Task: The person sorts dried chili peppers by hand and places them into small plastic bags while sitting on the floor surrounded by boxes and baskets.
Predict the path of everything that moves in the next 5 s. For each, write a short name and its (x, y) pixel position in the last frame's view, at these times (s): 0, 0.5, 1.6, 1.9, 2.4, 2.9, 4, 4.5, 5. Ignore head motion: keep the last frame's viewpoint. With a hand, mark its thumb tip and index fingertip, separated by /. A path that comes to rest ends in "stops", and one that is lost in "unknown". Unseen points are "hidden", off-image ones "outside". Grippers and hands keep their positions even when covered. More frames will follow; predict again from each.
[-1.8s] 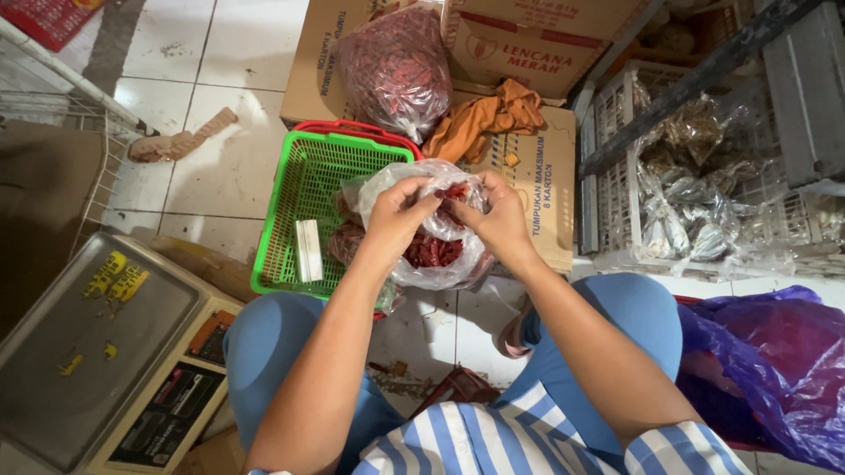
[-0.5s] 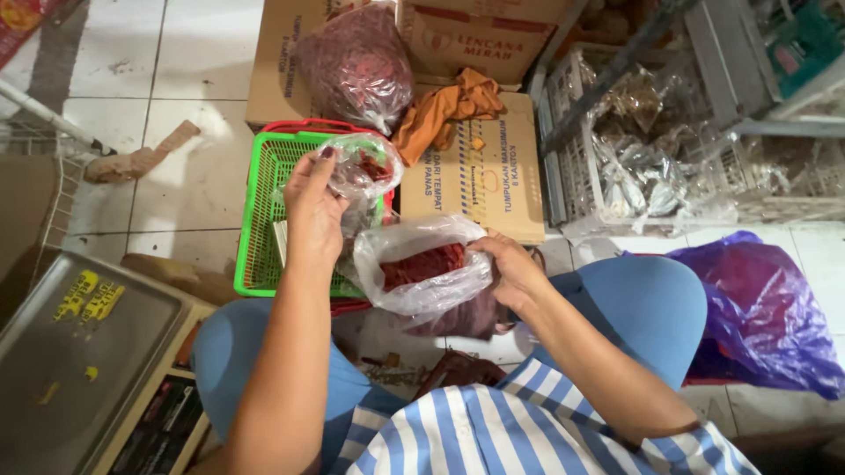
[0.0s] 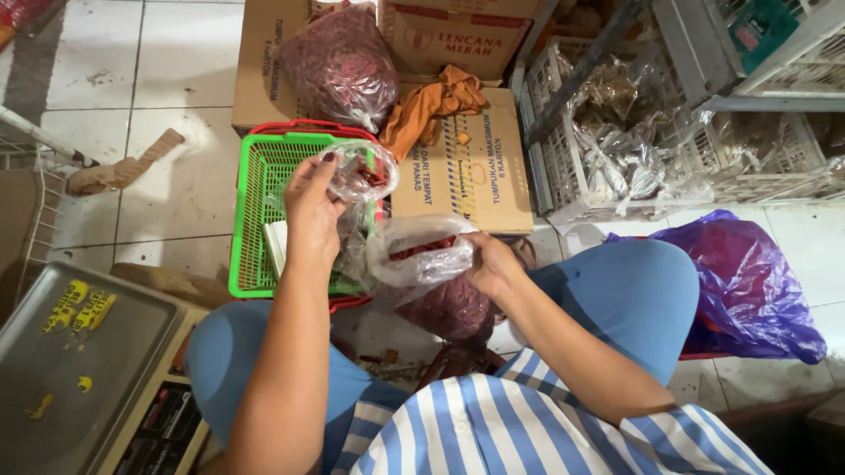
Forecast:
small clear plastic bag: (358, 187) (363, 192) (352, 218) (355, 219) (357, 218) (359, 220) (360, 223) (353, 231) (354, 242)
large open plastic bag of dried chilies: (433, 274) (418, 251) (418, 262) stops
left hand: (330, 159)/(328, 165) (341, 165)/(343, 164) (340, 197)/(337, 187) (344, 200)/(343, 191) (350, 199)/(347, 190) (356, 201)/(353, 195) (366, 205)/(362, 200) (390, 221)/(379, 209) (407, 225)/(407, 224)
right hand: (464, 235)/(460, 226) (462, 255)/(451, 250) (407, 268)/(404, 240) (418, 270)/(411, 233) (421, 268)/(412, 244) (422, 267)/(416, 251) (430, 244)/(426, 233) (421, 238)/(416, 223) (418, 247)/(415, 241)

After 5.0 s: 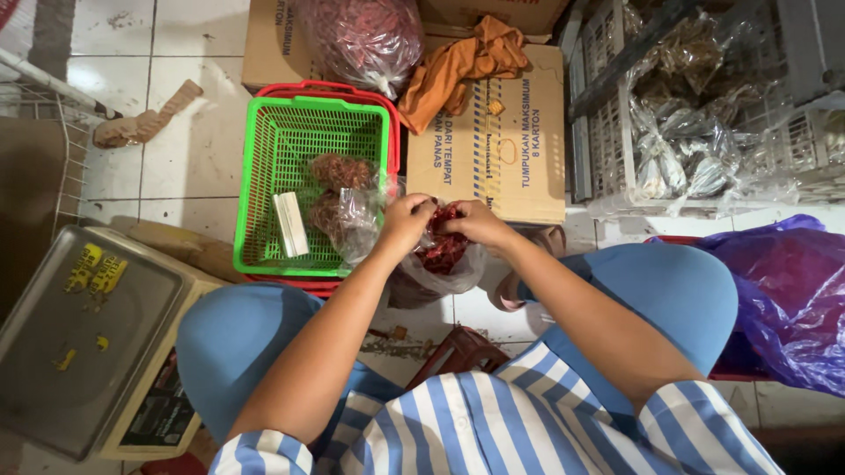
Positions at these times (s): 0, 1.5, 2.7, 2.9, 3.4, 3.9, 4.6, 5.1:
small clear plastic bag: (375, 222) (378, 225) (413, 217) (413, 208) (364, 177) (372, 199) (378, 205) (381, 206)
left hand: (431, 206)/(432, 204) (430, 231)/(431, 203) (404, 198)/(406, 190) (396, 193)/(397, 183) (332, 164)/(327, 162) (354, 192)/(349, 185) (363, 200)/(359, 191) (367, 200)/(364, 191)
right hand: (443, 229)/(439, 222) (451, 230)/(435, 204) (448, 201)/(446, 189) (449, 210)/(449, 200) (442, 250)/(438, 235) (440, 251)/(435, 222) (439, 257)/(436, 232) (431, 246)/(431, 236)

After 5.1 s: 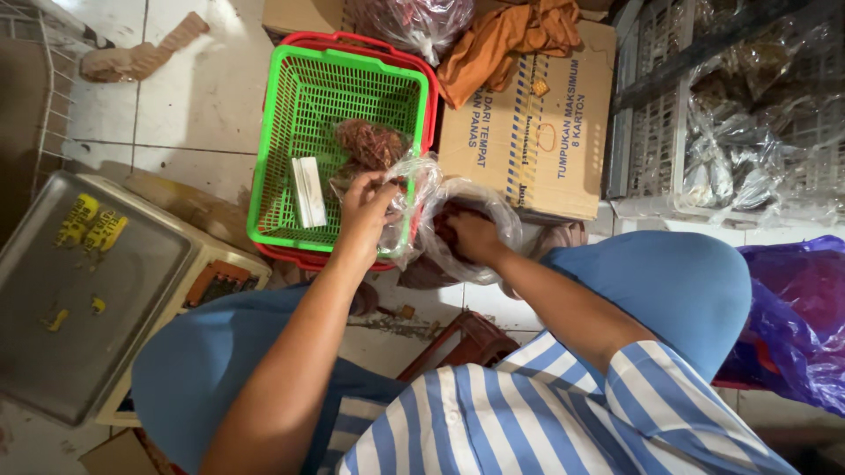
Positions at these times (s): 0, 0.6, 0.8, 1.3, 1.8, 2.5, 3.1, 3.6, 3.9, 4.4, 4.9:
small clear plastic bag: (407, 195) (411, 198) (413, 200) (410, 212) (402, 224) (406, 217) (419, 214) (440, 218) (407, 202) (385, 202) (389, 208)
left hand: (393, 187)/(390, 177) (403, 186)/(400, 175) (413, 189)/(409, 178) (445, 210)/(444, 198) (457, 221)/(459, 201) (454, 241)/(453, 209) (437, 221)/(440, 196) (436, 214)/(433, 195) (381, 181)/(378, 180) (362, 184)/(356, 184) (368, 189)/(365, 188)
right hand: (447, 238)/(447, 226) (471, 231)/(468, 217) (475, 228)/(471, 213) (467, 236)/(463, 223) (464, 235)/(457, 220) (466, 219)/(461, 213) (468, 224)/(454, 204) (465, 210)/(463, 200) (460, 196)/(455, 189) (451, 252)/(445, 219) (446, 244)/(438, 220)

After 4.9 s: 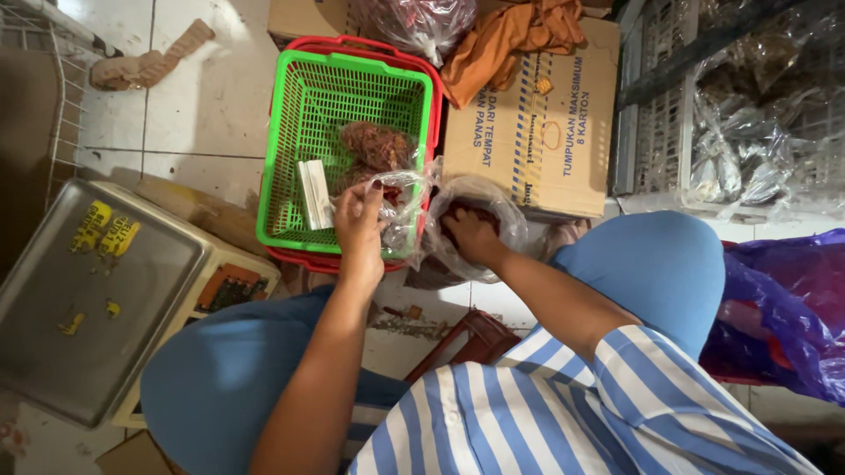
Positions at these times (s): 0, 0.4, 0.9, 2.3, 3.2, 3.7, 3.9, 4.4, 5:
small clear plastic bag: (396, 208) (398, 207) (403, 210) (395, 221) (404, 223) (405, 222) (404, 219) (408, 217) (425, 221)
left hand: (376, 191)/(373, 190) (379, 192)/(375, 192) (386, 190)/(380, 187) (449, 212)/(448, 215) (470, 242)/(470, 223) (461, 242)/(464, 216) (449, 227)/(449, 208) (447, 226)/(449, 211) (440, 214)/(442, 205)
right hand: (452, 243)/(444, 219) (452, 243)/(441, 227) (470, 244)/(460, 219) (472, 254)/(470, 230) (472, 237)/(469, 229) (470, 228)/(461, 217) (466, 231)/(455, 215) (476, 234)/(461, 213) (496, 215)/(496, 196)

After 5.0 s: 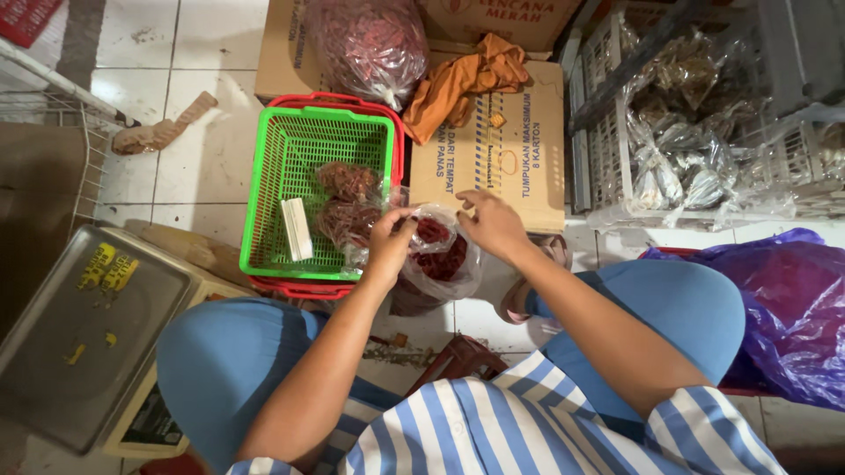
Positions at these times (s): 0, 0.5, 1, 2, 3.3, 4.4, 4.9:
small clear plastic bag: (403, 230) (418, 224) (419, 212) (432, 185) (416, 145) stops
left hand: (415, 221)/(417, 214) (395, 220)/(395, 207) (398, 206)/(400, 200) (420, 213)/(408, 183) (410, 206)/(401, 177) (413, 202)/(399, 180) (397, 194)/(396, 182)
right hand: (463, 216)/(462, 201) (463, 228)/(465, 222) (444, 219)/(447, 190) (444, 173)/(435, 179) (442, 189)/(436, 171) (442, 194)/(437, 179) (441, 191)/(437, 180)

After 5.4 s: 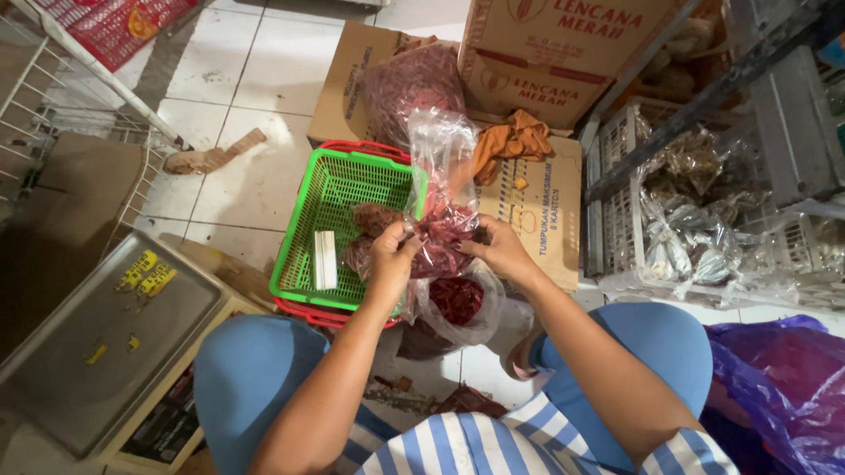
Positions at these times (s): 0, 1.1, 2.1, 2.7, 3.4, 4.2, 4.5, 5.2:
small clear plastic bag: (441, 211) (453, 227) (432, 250) (433, 240) (442, 258) (446, 258) (442, 251) (393, 242)
left hand: (422, 237)/(420, 234) (422, 239)/(421, 241) (419, 236)/(419, 229) (406, 227)/(416, 223) (424, 237)/(425, 238) (424, 241)/(428, 242) (431, 246)/(431, 240) (372, 225)/(369, 223)
right hand: (458, 245)/(455, 227) (466, 228)/(464, 225) (451, 265)/(444, 237) (467, 225)/(457, 230) (453, 242)/(446, 243) (446, 258)/(439, 245) (460, 235)/(461, 222) (447, 311)/(439, 290)

